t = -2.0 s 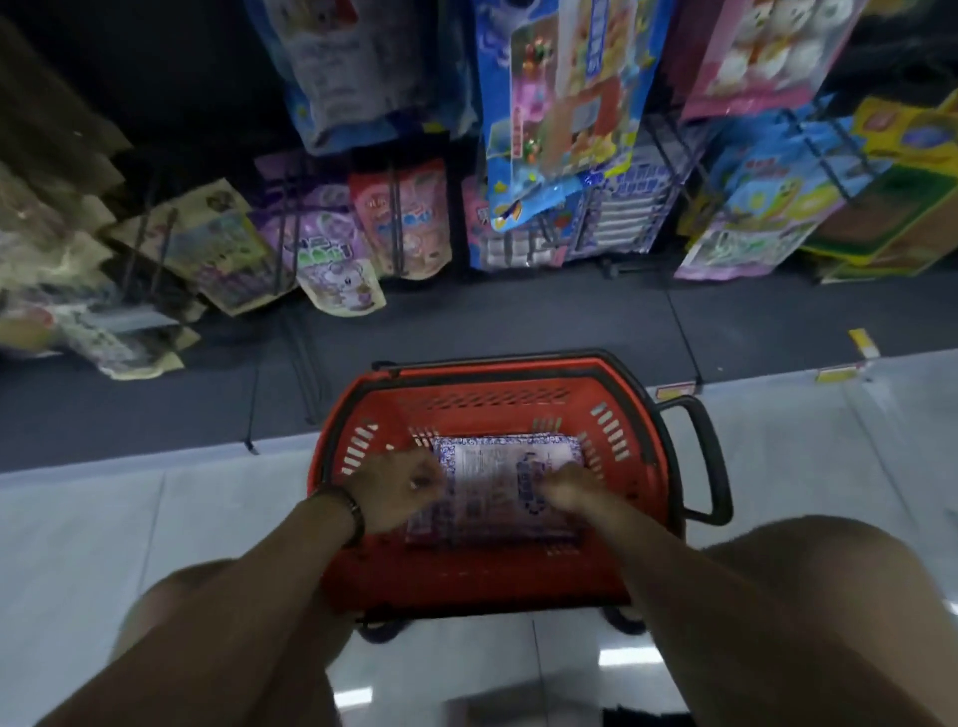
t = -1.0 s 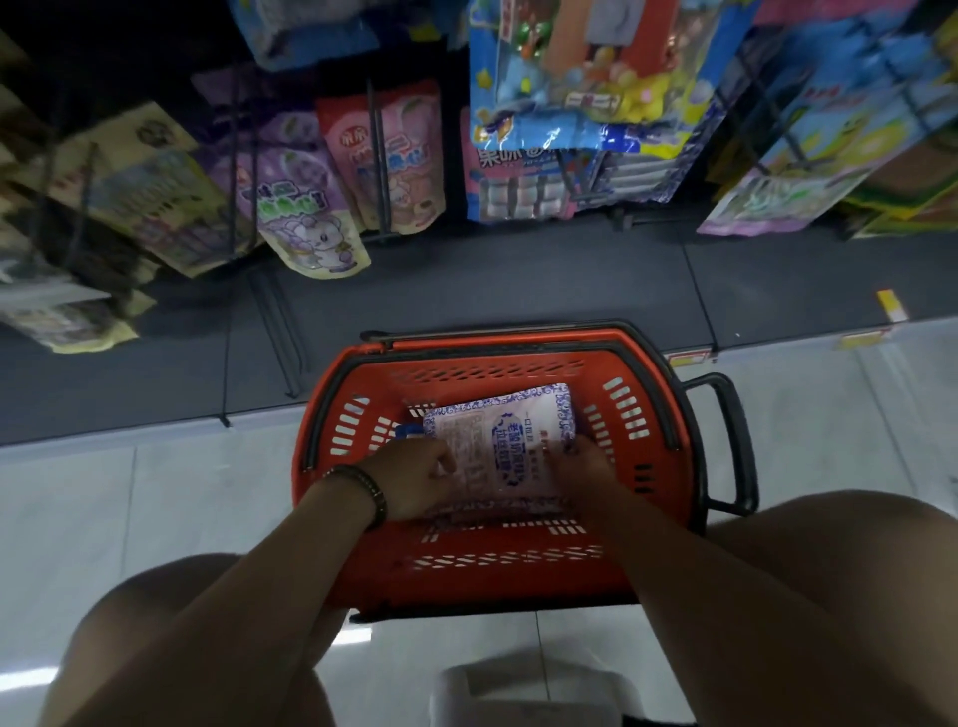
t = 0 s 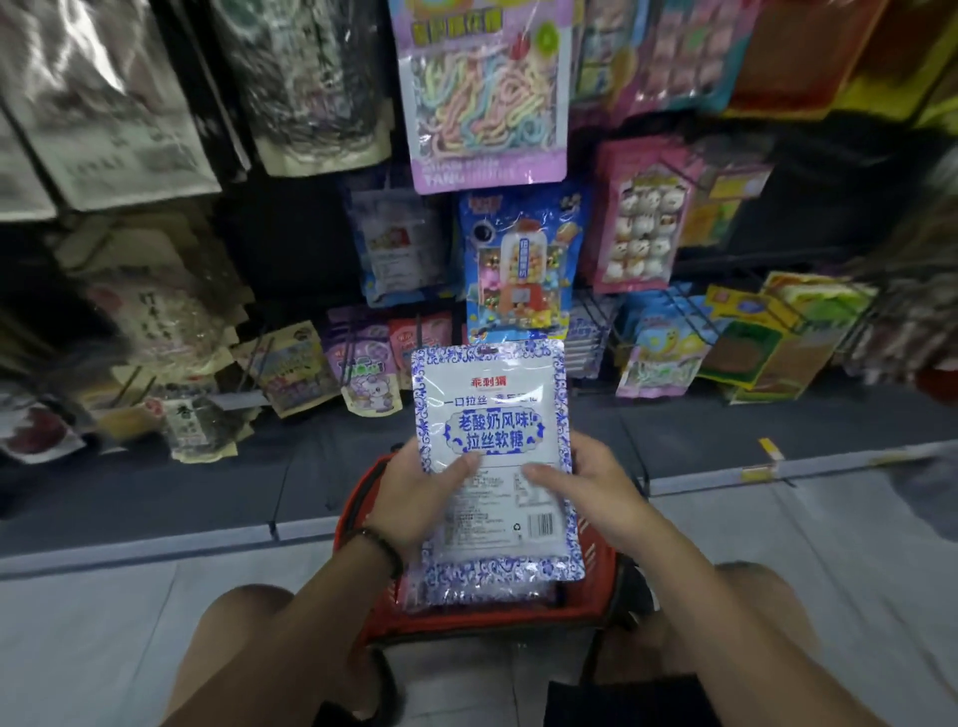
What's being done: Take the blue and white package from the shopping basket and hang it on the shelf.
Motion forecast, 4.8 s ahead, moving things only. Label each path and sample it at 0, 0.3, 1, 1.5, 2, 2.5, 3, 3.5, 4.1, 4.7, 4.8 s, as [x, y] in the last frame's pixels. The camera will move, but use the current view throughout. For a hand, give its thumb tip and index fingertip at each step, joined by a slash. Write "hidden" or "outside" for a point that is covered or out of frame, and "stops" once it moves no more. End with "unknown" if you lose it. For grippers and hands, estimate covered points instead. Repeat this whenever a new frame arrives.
blue and white candy package: [495, 462] [512, 434] [504, 415] [541, 396] [604, 378] [606, 392] [604, 391] [594, 368] [584, 363] [593, 363] [593, 363]
left hand: [474, 458]/[469, 438] [482, 452]/[423, 433] [472, 415]/[477, 410] [506, 385]/[507, 381] [577, 391]/[573, 386] [593, 382]/[582, 387] [597, 362]/[568, 375] [585, 333]/[544, 354] [571, 352]/[549, 365] [462, 511]/[466, 509] [447, 520]/[451, 519]
right hand: [522, 473]/[524, 448] [535, 451]/[541, 427] [566, 388]/[574, 370] [597, 388]/[604, 407] [650, 367]/[653, 373] [641, 364]/[657, 364] [632, 365]/[652, 356] [605, 374]/[614, 356] [587, 381]/[598, 368] [524, 512]/[533, 520] [526, 533]/[536, 544]

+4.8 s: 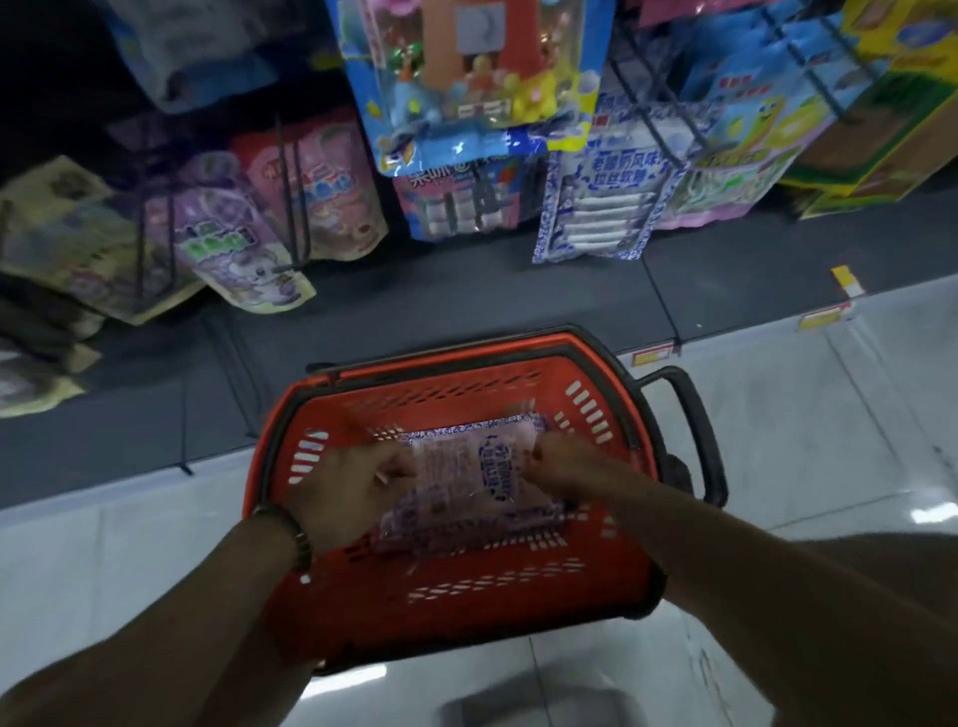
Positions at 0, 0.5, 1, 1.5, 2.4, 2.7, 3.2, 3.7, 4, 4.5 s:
blue and white candy package: [467, 480] [472, 475] [466, 470] [520, 432] [471, 414] [483, 360] [518, 398] [584, 294] [661, 250] [640, 260]
left hand: [405, 487]/[410, 485] [423, 491]/[420, 478] [413, 481]/[411, 474] [413, 507]/[392, 433] [427, 606]/[411, 518] [565, 646]/[389, 501] [479, 533]/[483, 451] [539, 324]/[478, 416] [649, 286]/[656, 242] [644, 216]/[652, 230]
right hand: [525, 464]/[538, 470] [516, 498]/[536, 487] [528, 486]/[532, 470] [576, 441]/[549, 431] [597, 519]/[563, 467] [565, 515]/[555, 493] [699, 379]/[715, 327] [750, 300]/[799, 336] [782, 242]/[797, 254] [759, 187]/[740, 191]

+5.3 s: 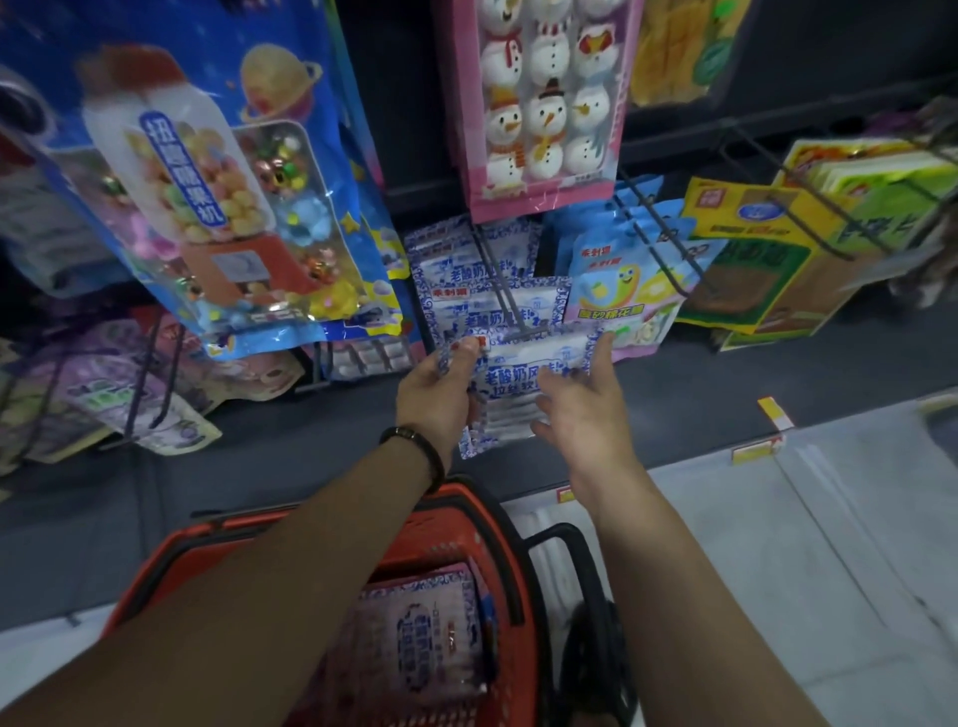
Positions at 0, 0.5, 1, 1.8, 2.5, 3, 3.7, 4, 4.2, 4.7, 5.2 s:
blue and white candy package: [522, 387] [498, 353] [505, 338] stops
blue and white candy package: [404, 645] [404, 645] [404, 645] [394, 646] [373, 675] [315, 668] [275, 620] [221, 630] [119, 630] [215, 604] [347, 483]
left hand: [469, 342]/[469, 360] [455, 314]/[431, 339] [397, 493]/[394, 486] [262, 633]/[266, 635] [261, 667]/[270, 619] outside/[223, 663] outside outside outside outside [121, 567]/[87, 574]
right hand: [532, 368]/[596, 325] [494, 390]/[513, 348] [429, 499]/[432, 487] [403, 621]/[418, 585] [362, 675]/[362, 628] [219, 708]/[206, 619] outside outside outside [120, 694]/[258, 562] [385, 500]/[439, 538]

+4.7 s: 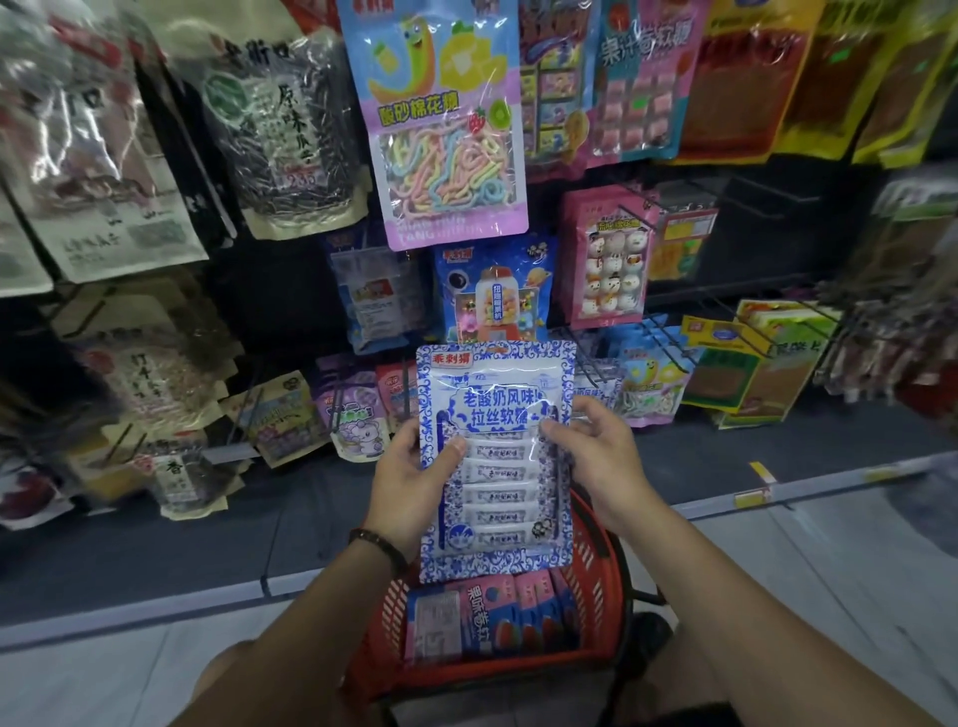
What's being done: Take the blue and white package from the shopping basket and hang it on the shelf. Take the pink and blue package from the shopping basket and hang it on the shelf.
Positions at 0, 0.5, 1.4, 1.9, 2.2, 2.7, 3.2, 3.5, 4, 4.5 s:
blue and white candy package: [495, 460] [537, 426] [581, 424] [583, 421] [576, 407] stops
pink and blue candy package: [461, 619] [461, 619] [461, 619] [461, 619] [461, 619] [461, 619] [461, 619] [467, 623] [463, 615] [483, 574]
left hand: [464, 440]/[456, 416] [510, 408]/[492, 415] [568, 395]/[572, 413] [567, 384]/[555, 419] [557, 376]/[556, 403] [523, 460]/[527, 463] [444, 552]/[441, 560] [446, 566]/[453, 569] [453, 551]/[448, 560] [450, 567]/[439, 519]
right hand: [537, 421]/[557, 404] [585, 398]/[596, 422] [625, 393]/[625, 400] [621, 382]/[626, 386] [605, 393]/[602, 393] [558, 458]/[565, 471] [501, 610]/[514, 605] [504, 641]/[508, 637] [496, 614]/[503, 618] [498, 554]/[493, 564]

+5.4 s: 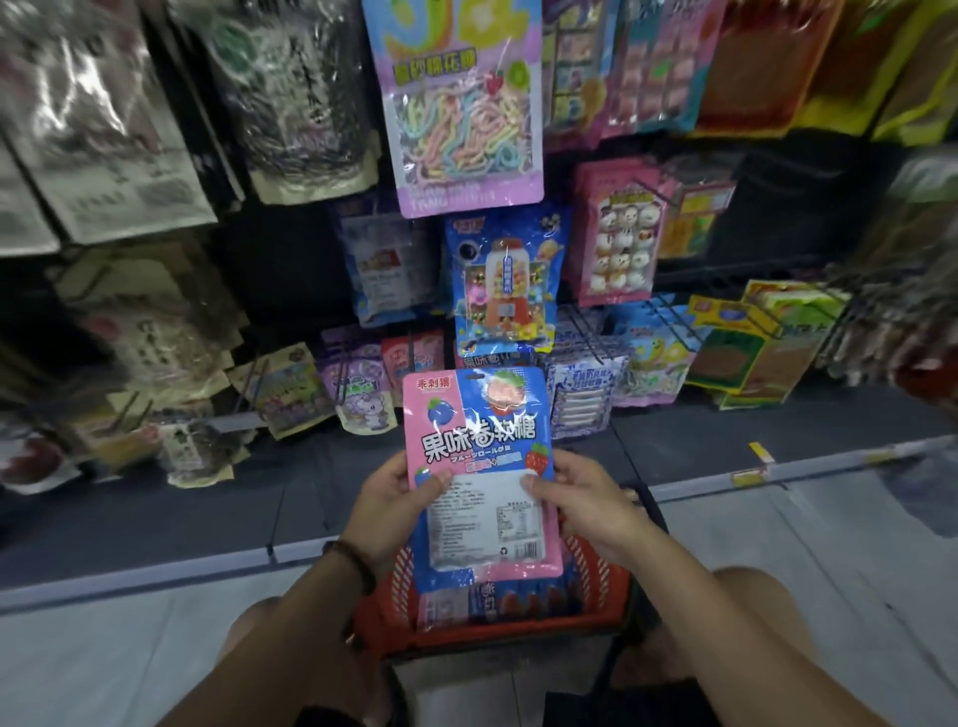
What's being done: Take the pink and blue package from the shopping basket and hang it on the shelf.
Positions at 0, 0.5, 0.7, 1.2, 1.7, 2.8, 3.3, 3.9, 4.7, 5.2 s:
pink and blue candy package: [482, 475] [474, 455] [487, 459] [491, 439] [504, 411] [504, 398] [506, 393] [498, 386] stops
pink and blue candy package: [479, 603] [479, 603] [479, 603] [479, 603] [479, 603] [479, 603] [479, 603] [479, 603] [468, 583] [479, 557]
left hand: [448, 478]/[447, 456] [505, 482]/[484, 438] [465, 452]/[475, 443] [463, 439]/[458, 441] [487, 419]/[486, 415] [481, 371]/[485, 393] [478, 356]/[465, 383] [468, 497]/[468, 496] [467, 520]/[456, 529] [445, 534]/[440, 505]
right hand: [525, 482]/[517, 466] [485, 498]/[476, 476] [512, 463]/[517, 444] [538, 414]/[536, 415] [536, 400]/[535, 394] [528, 367]/[528, 384] [525, 387]/[534, 384] [505, 503]/[507, 509] [497, 594]/[504, 600] [490, 548]/[483, 548]

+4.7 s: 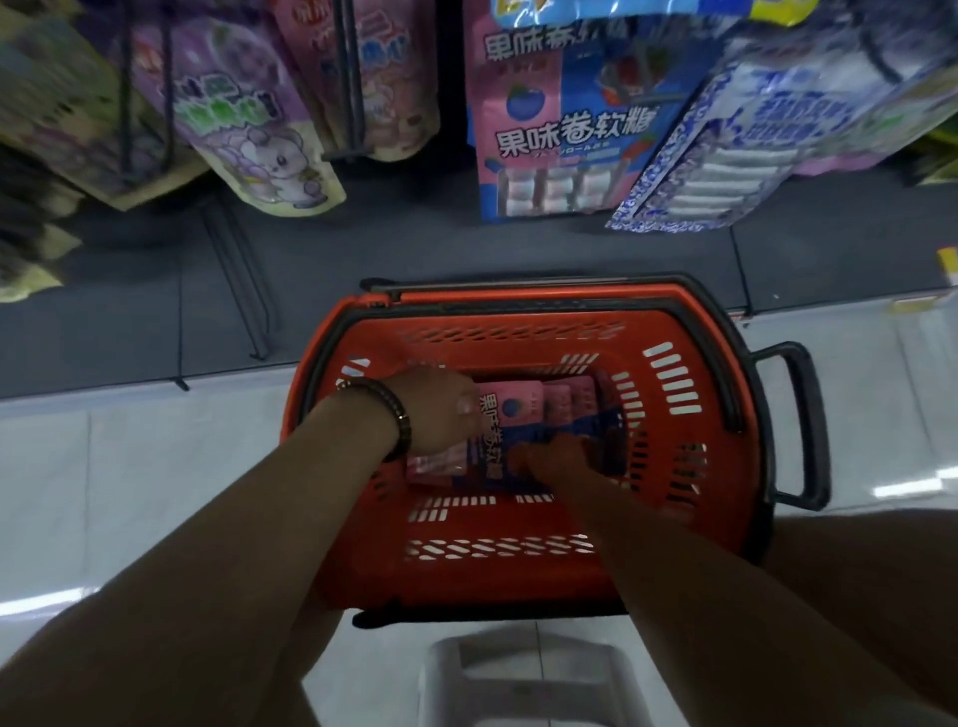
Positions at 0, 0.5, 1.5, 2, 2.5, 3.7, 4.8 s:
pink and blue candy package: [476, 435] [495, 419] [522, 340] [488, 322] [509, 330] [565, 199] [575, 162]
left hand: [487, 415]/[466, 415] [450, 442]/[437, 373] [484, 459]/[422, 412] [549, 460]/[495, 372] [440, 374]/[467, 344] [545, 151]/[537, 158] [534, 130]/[560, 147]
right hand: [518, 463]/[526, 465] [524, 451]/[513, 449] [611, 428]/[603, 385] [548, 421]/[513, 375] [613, 327]/[636, 277] [730, 100]/[711, 198] [747, 63]/[715, 145]

